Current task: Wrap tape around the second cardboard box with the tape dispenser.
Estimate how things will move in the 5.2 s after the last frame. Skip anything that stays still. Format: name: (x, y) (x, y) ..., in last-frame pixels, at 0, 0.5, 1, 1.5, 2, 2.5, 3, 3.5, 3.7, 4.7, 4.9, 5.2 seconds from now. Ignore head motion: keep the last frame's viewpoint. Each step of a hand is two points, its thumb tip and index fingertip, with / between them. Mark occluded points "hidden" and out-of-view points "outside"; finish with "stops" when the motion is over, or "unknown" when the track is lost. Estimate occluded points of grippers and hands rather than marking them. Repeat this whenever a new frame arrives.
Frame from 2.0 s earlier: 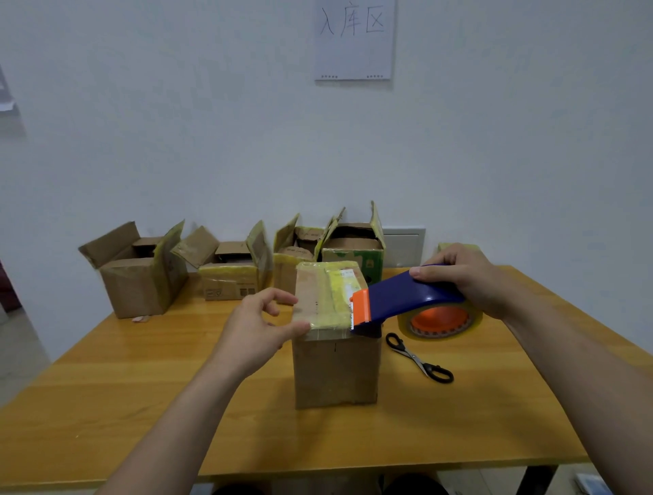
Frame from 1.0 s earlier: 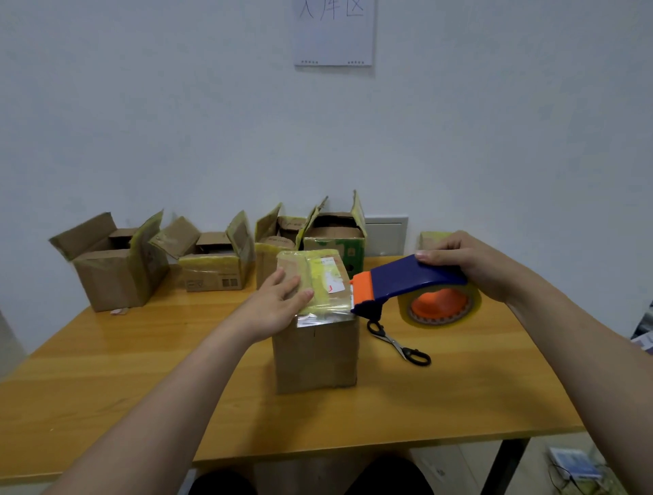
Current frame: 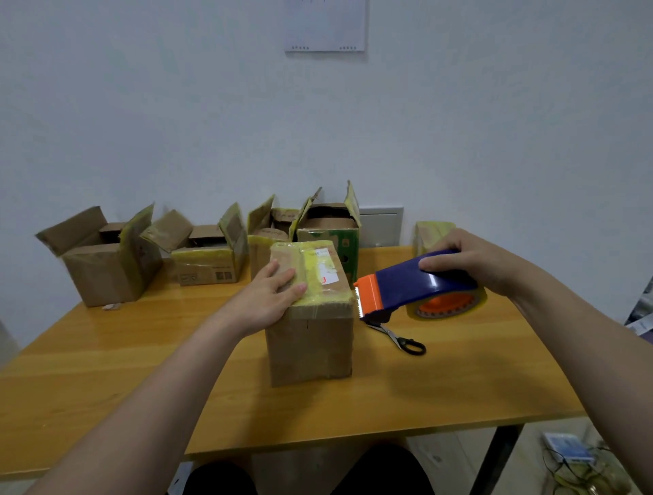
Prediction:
blue and orange tape dispenser: (420, 286) (418, 283) (421, 278) (399, 276) (390, 305) (356, 246) (297, 239) stops
brown taped cardboard box with white label: (310, 313) (310, 314) (311, 312) (311, 312) (311, 312) (311, 311) (300, 320) (298, 321) (297, 321) (295, 321) (296, 322) (300, 329)
left hand: (306, 282)/(295, 265) (306, 282)/(295, 265) (307, 282)/(294, 265) (307, 282)/(294, 265) (309, 283)/(298, 268) (315, 320)/(315, 298) (304, 341)/(304, 304) (273, 300)/(282, 294) (268, 309)/(277, 298) (286, 315)/(286, 304) (300, 312)/(300, 302) (312, 316)/(314, 303)
right hand: (416, 263)/(428, 279) (389, 257)/(407, 264) (398, 255)/(412, 259) (376, 262)/(400, 254) (376, 284)/(401, 282) (361, 222)/(371, 248) (319, 213)/(308, 241) (319, 219)/(308, 248) (321, 218)/(309, 246) (320, 221)/(307, 239) stops

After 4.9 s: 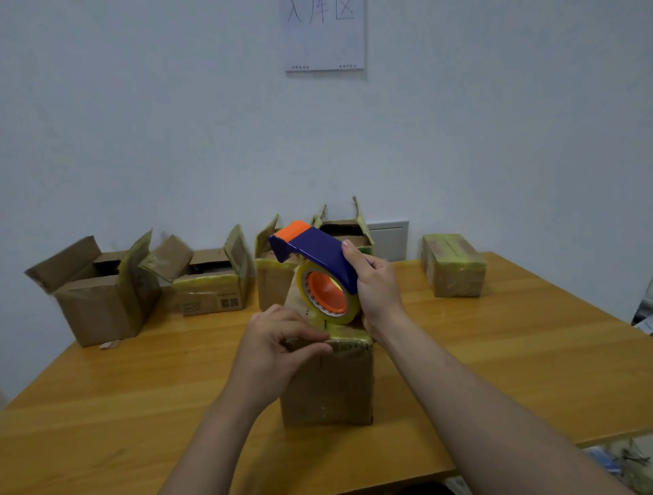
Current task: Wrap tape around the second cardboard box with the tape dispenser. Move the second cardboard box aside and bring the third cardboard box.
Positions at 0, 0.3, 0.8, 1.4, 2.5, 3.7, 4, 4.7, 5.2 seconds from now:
blue and orange tape dispenser: (319, 267) (321, 267) (326, 265) (332, 261) (392, 255) (416, 277) (501, 271) (487, 286) (477, 289)
brown taped cardboard box with white label: (329, 357) (334, 364) (349, 367) (355, 370) (319, 354) (346, 353) (430, 300) (443, 264) (432, 255)
left hand: (332, 346)/(329, 334) (345, 348)/(346, 334) (363, 352)/(365, 335) (379, 345)/(363, 343) (254, 306)/(262, 299) (322, 395)/(281, 313) (444, 346)/(382, 275) (479, 286)/(415, 261) (431, 267)/(414, 245)
right hand: (346, 243)/(330, 263) (348, 244)/(333, 261) (353, 240)/(337, 261) (363, 242)/(342, 255) (404, 248)/(396, 262) (431, 274)/(417, 285) (516, 269)/(499, 277) (492, 290)/(478, 300) (477, 296)/(468, 305)

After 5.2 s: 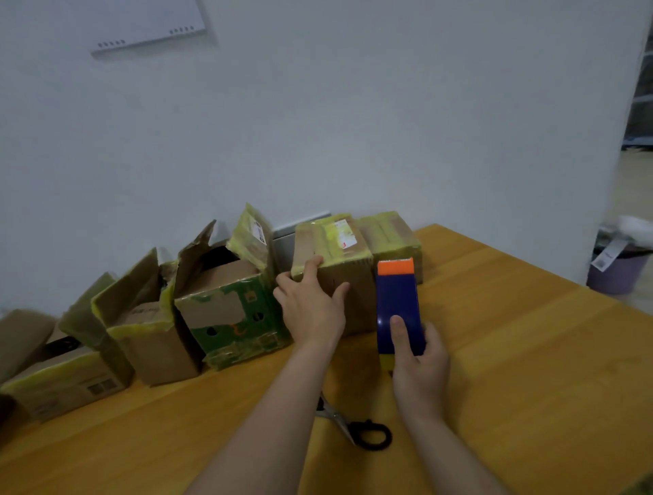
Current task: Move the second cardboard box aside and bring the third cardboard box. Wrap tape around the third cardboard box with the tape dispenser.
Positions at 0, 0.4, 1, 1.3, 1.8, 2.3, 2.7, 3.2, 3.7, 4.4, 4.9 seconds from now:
blue and orange tape dispenser: (399, 306) (380, 307) (349, 319) (344, 322) (344, 321) (218, 333) (63, 362) (126, 363) (52, 405) (75, 412) (93, 398)
green printed cardboard box: (233, 301) (233, 301) (234, 300) (231, 301) (211, 359) outside outside outside outside outside outside
left hand: (345, 280)/(319, 255) (342, 274)/(311, 244) (262, 270)/(233, 268) (274, 276)/(243, 269) (260, 322)/(232, 306) (88, 471)/(103, 456) outside outside/(54, 419) outside/(50, 424) outside (5, 428)/(33, 410)
right hand: (397, 321)/(394, 329) (381, 323)/(381, 340) (352, 342)/(353, 349) (349, 347)/(350, 351) (349, 341)/(355, 361) (240, 336)/(249, 368) (89, 328)/(95, 331) (150, 312)/(133, 331) (68, 318)/(40, 361) (98, 325)/(47, 390) (99, 325)/(78, 366)

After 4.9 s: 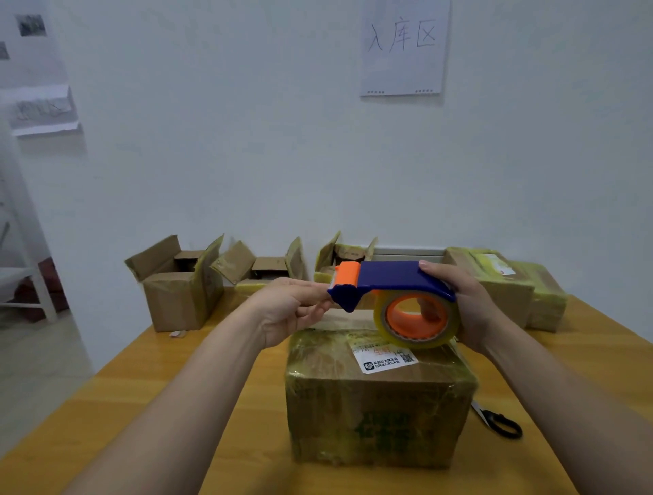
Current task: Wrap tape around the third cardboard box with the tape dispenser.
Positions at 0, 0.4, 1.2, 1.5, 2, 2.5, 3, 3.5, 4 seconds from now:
blue and orange tape dispenser: (401, 298) (393, 297) (391, 296) (404, 296) (401, 295) (404, 296) (404, 295) (396, 295) (416, 295)
left hand: (331, 298)/(339, 296) (329, 295)/(328, 295) (323, 289)/(319, 280) (336, 305)/(336, 290) (335, 293)/(343, 291) (332, 296)/(345, 296) (331, 284)/(343, 292) (323, 305)/(330, 299) (315, 313)/(315, 313)
right hand: (417, 262)/(401, 279) (404, 258)/(390, 280) (405, 259)/(392, 277) (428, 266)/(407, 279) (426, 260)/(401, 274) (428, 264)/(404, 276) (426, 263)/(406, 277) (415, 259)/(399, 276) (418, 260)/(412, 270)

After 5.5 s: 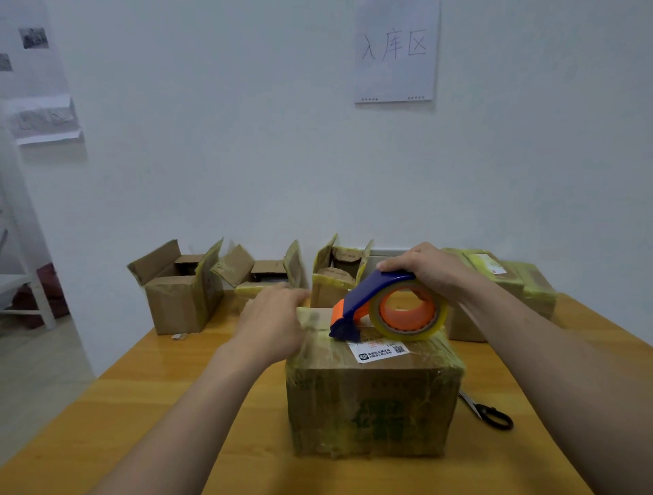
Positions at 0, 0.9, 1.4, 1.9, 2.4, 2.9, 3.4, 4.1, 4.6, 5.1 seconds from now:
blue and orange tape dispenser: (391, 304) (360, 307) (418, 312) (423, 316) (454, 322) (500, 329) (494, 335) (511, 338) (489, 331) (488, 333)
green printed cardboard box: (372, 382) (338, 385) (337, 383) stops
left hand: (299, 321)/(311, 285) (321, 380)/(311, 301) (327, 376)/(311, 301) (376, 389)/(353, 306) (413, 396)/(377, 306) (414, 394)/(380, 309) (428, 398)/(393, 310) (434, 397)/(412, 311) stops
right hand: (375, 262)/(389, 285) (350, 262)/(356, 279) (401, 271)/(408, 288) (412, 272)/(417, 289) (444, 275)/(448, 298) (492, 287)/(490, 306) (484, 295)/(484, 306) (501, 295)/(496, 309) (458, 288)/(483, 299) (449, 297)/(481, 308)

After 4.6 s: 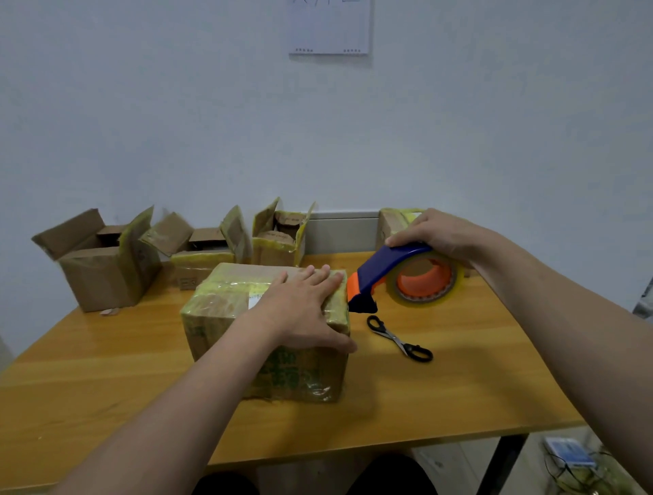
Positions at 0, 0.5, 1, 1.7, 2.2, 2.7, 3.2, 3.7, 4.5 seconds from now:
blue and orange tape dispenser: (406, 276) (405, 277) (400, 286) (382, 237) (339, 222) (318, 241) (323, 240) stops
left hand: (358, 343)/(344, 265) (358, 341)/(343, 265) (363, 342)/(361, 285) (371, 337)/(354, 285) (337, 338)/(311, 264) (315, 332)/(287, 267) (254, 279)/(220, 276) (224, 262)/(195, 281) (320, 321)/(294, 272)
right hand: (380, 238)/(402, 248) (372, 247)/(400, 255) (381, 256)/(405, 272) (401, 200)/(389, 225) (366, 197)/(348, 212) (322, 220)/(316, 240) (329, 224)/(322, 236) (331, 226)/(326, 233) (334, 224)/(322, 239)

